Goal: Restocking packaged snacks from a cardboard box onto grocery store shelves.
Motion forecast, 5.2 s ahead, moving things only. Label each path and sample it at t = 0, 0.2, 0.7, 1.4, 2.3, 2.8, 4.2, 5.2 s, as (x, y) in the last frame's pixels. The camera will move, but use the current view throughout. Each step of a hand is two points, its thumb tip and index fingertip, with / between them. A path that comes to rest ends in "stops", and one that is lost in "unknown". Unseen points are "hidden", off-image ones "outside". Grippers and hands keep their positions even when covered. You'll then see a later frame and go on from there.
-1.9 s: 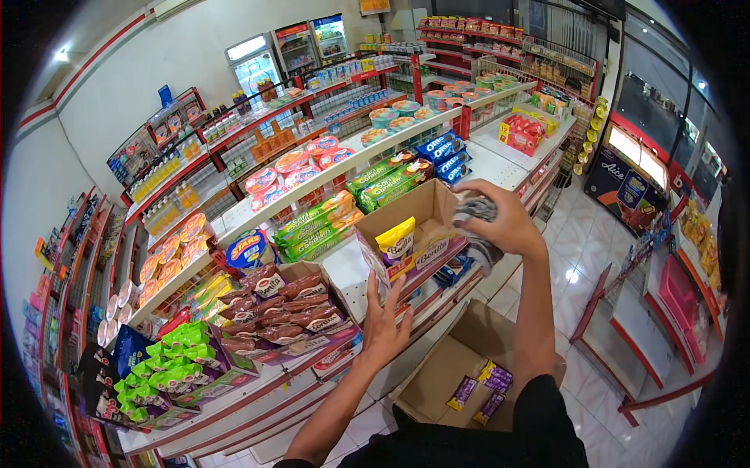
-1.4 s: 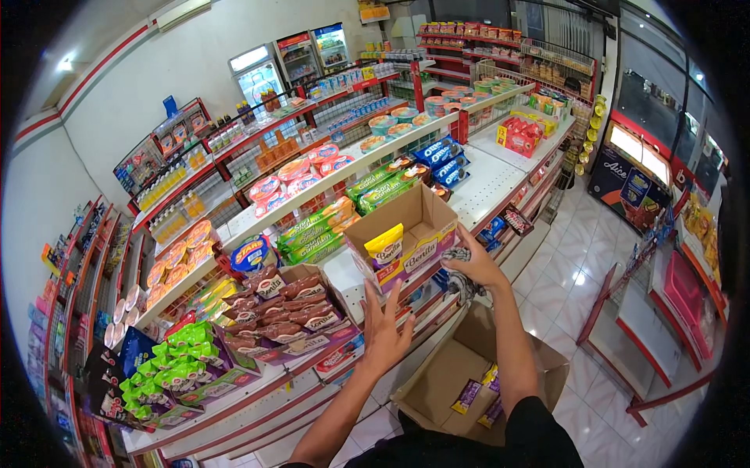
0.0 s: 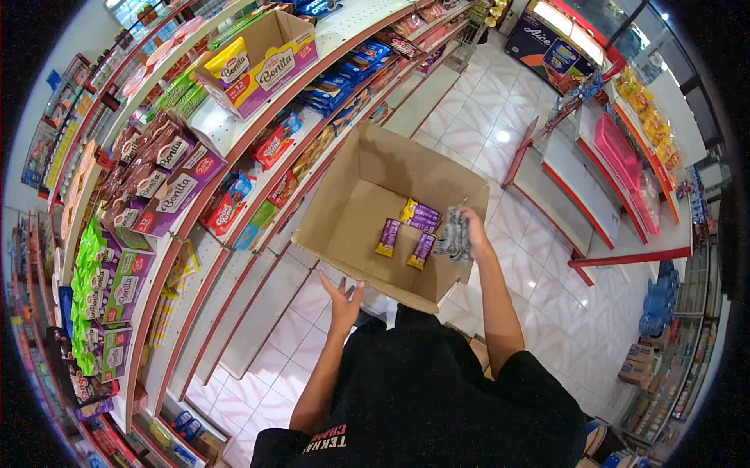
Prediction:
grey checkered cloth: (452, 236) (431, 239) (399, 262) (453, 204) (419, 213) (313, 183) (288, 165) (325, 199)
yellow and purple Bonita packet: (388, 238) (388, 238) (392, 239) (426, 190) (381, 195) (290, 171) (289, 198) (286, 206)
left hand: (361, 286)/(325, 268) (383, 282)/(347, 267) (380, 300)/(352, 280) (393, 249)/(362, 228) (375, 212)/(356, 198) (282, 190)/(293, 168) (289, 188)/(273, 170) (271, 193)/(269, 189)
right hand: (465, 210)/(451, 209) (418, 210)/(424, 219) (386, 244)/(399, 247) (429, 194)/(429, 195) (391, 206)/(385, 197) (312, 200)/(303, 166) (285, 161)/(274, 143) (321, 197)/(314, 183)

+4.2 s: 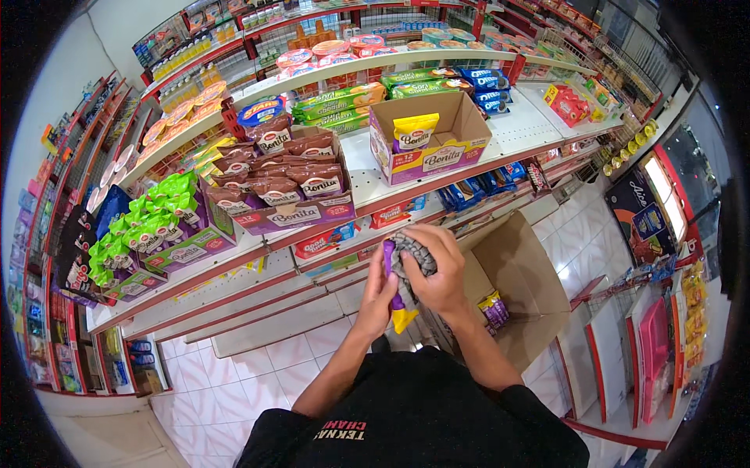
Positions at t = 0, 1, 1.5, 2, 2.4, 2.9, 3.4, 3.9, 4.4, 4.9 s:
grey checkered cloth: (411, 260) (417, 296) (421, 299) (428, 287) (395, 278) (412, 293) (429, 292) (437, 284) (449, 283) (454, 273)
yellow and purple Bonita packet: (395, 287) (381, 282) (392, 288) (385, 282) (371, 273) (381, 276) (393, 281) (396, 302) (408, 304) (377, 286)
left hand: (395, 272)/(385, 242) (369, 258)/(369, 252) (388, 272)/(388, 269) (359, 268)/(361, 269) (357, 273)/(360, 273) (355, 269)/(356, 272) (359, 268)/(364, 268) (374, 293)/(390, 284) (403, 317)/(408, 289) (374, 287)/(374, 262)
right hand: (409, 253)/(411, 234) (414, 292)/(415, 276) (417, 296)/(417, 280) (422, 283)/(430, 265) (389, 301)/(382, 274) (405, 304)/(411, 270) (421, 307)/(425, 277) (447, 299)/(434, 282) (443, 292)/(449, 267) (470, 266)/(479, 251)

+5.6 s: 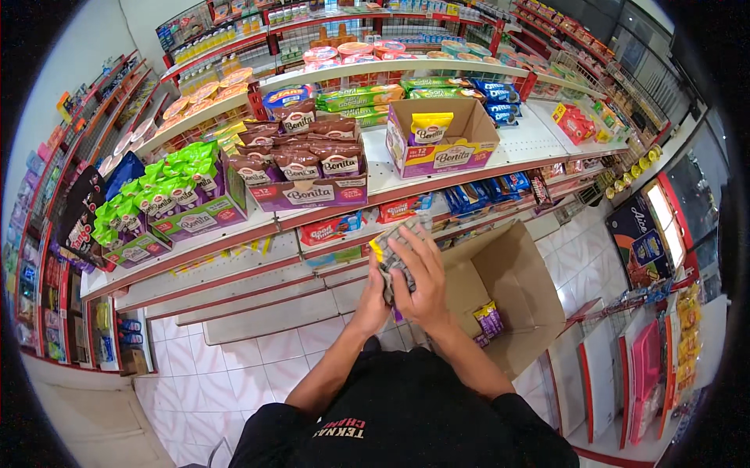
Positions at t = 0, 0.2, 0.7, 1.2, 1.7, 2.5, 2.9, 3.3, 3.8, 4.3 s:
grey checkered cloth: (398, 255) (392, 269) (408, 274) (408, 267) (397, 262) (390, 278) (388, 277) (414, 277) (413, 267) (438, 249)
yellow and purple Bonita packet: (386, 267) (375, 252) (369, 264) (377, 260) (375, 251) (360, 252) (361, 248) (383, 247) (395, 245) (404, 262)
left hand: (367, 263)/(382, 237) (348, 258)/(369, 227) (358, 243)/(367, 236) (358, 249)/(379, 241) (351, 252)/(380, 239) (336, 241)/(365, 226) (329, 234)/(362, 219) (369, 223)/(371, 219) (370, 217)/(392, 196) (401, 237)/(415, 221)
right hand: (398, 270)/(395, 241) (387, 291)/(383, 266) (409, 282)/(407, 257) (407, 279)/(409, 253) (384, 284)/(374, 254) (382, 291)/(375, 258) (392, 292)/(388, 259) (411, 279)/(415, 248) (410, 282)/(420, 237) (423, 265)/(427, 224)

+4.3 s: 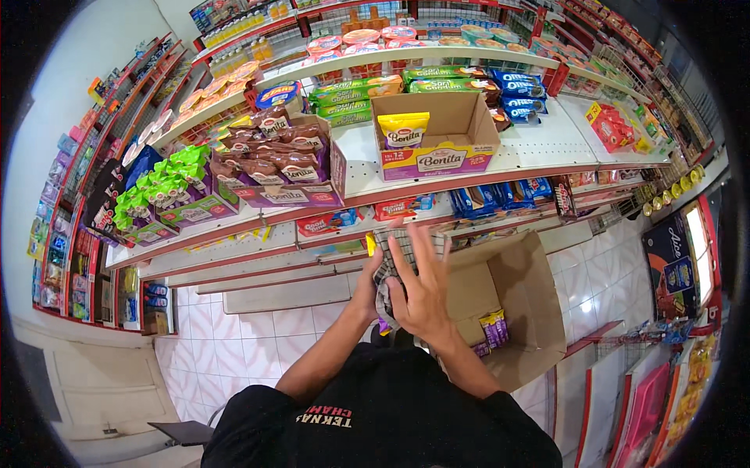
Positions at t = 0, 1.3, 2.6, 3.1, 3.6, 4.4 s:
grey checkered cloth: (404, 263) (428, 266) (480, 145) (503, 142) (481, 328) (450, 344)
yellow and purple Bonita packet: (403, 131) (403, 131) (441, 137) (448, 130) stops
yellow and purple Bonita packet: (376, 269) (373, 200) (403, 143) (404, 132) stops
yellow and purple Bonita packet: (491, 330) (491, 330) (491, 330) (491, 330) (491, 330) (472, 334)
left hand: (372, 245)/(398, 226) (373, 183)/(367, 149) (403, 147)/(406, 122) (404, 155)/(398, 112) (423, 330)/(441, 309) (409, 340)/(418, 335)
right hand: (387, 278)/(396, 235) (429, 266)/(429, 241) (456, 141)/(456, 133) (485, 150)/(486, 112) (491, 298)/(486, 305) (460, 341)/(464, 340)

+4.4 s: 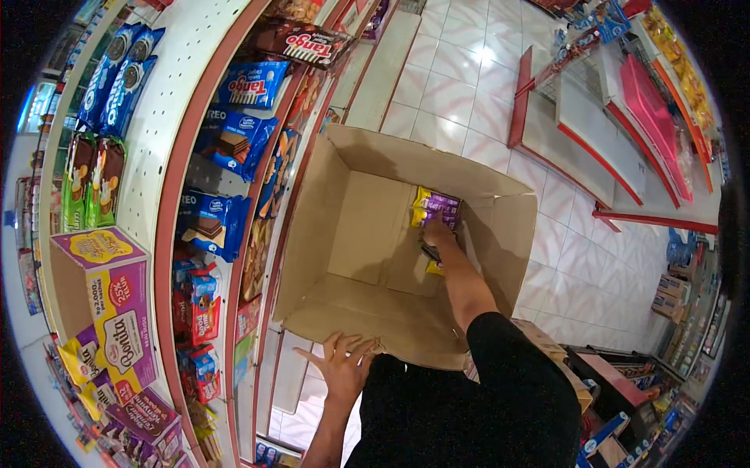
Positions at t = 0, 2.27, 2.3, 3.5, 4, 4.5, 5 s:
grey checkered cloth: (428, 243) (249, 432) (242, 431) (255, 459) (258, 447) (275, 418) (221, 436)
yellow and purple Bonita packet: (431, 218) (244, 437) (240, 442) (250, 458) (248, 464) (251, 446) (203, 429)
left hand: (373, 353)/(372, 344) (255, 418)/(253, 404) (255, 422)/(253, 407) (251, 440)/(246, 424) (246, 449)/(241, 434) (244, 429)/(239, 410) (199, 416)/(203, 390)
right hand: (431, 233)/(434, 225) (267, 454)/(235, 433) (266, 453)/(232, 434) (251, 458)/(228, 447) (247, 448)/(228, 432) (256, 419)/(247, 394) (243, 440)/(206, 439)

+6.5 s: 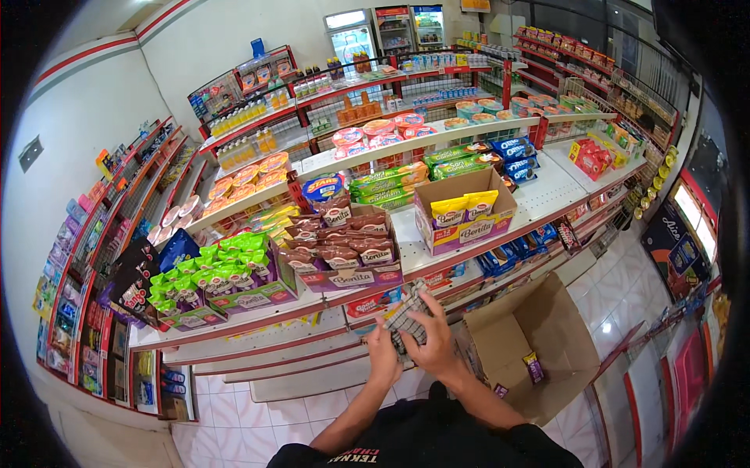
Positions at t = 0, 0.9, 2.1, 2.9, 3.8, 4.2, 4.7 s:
grey checkered cloth: (407, 319) (407, 354) (419, 331) (424, 311) (423, 323) (431, 331) (445, 318)
yellow and purple Bonita packet: (387, 324) (384, 335) hidden (399, 310) (395, 314) (391, 314) (404, 320)
left hand: (377, 317)/(394, 307) (347, 333)/(358, 328) (413, 331)/(422, 319) (394, 312)/(404, 302) (388, 314)/(392, 308) (380, 312)/(385, 306) (396, 317)/(393, 307)
right hand: (400, 332)/(409, 310) (397, 367)/(404, 335) (421, 349)/(416, 307) (429, 335)/(426, 316) (415, 333)/(427, 299) (422, 344)/(430, 308) (439, 332)/(448, 298)

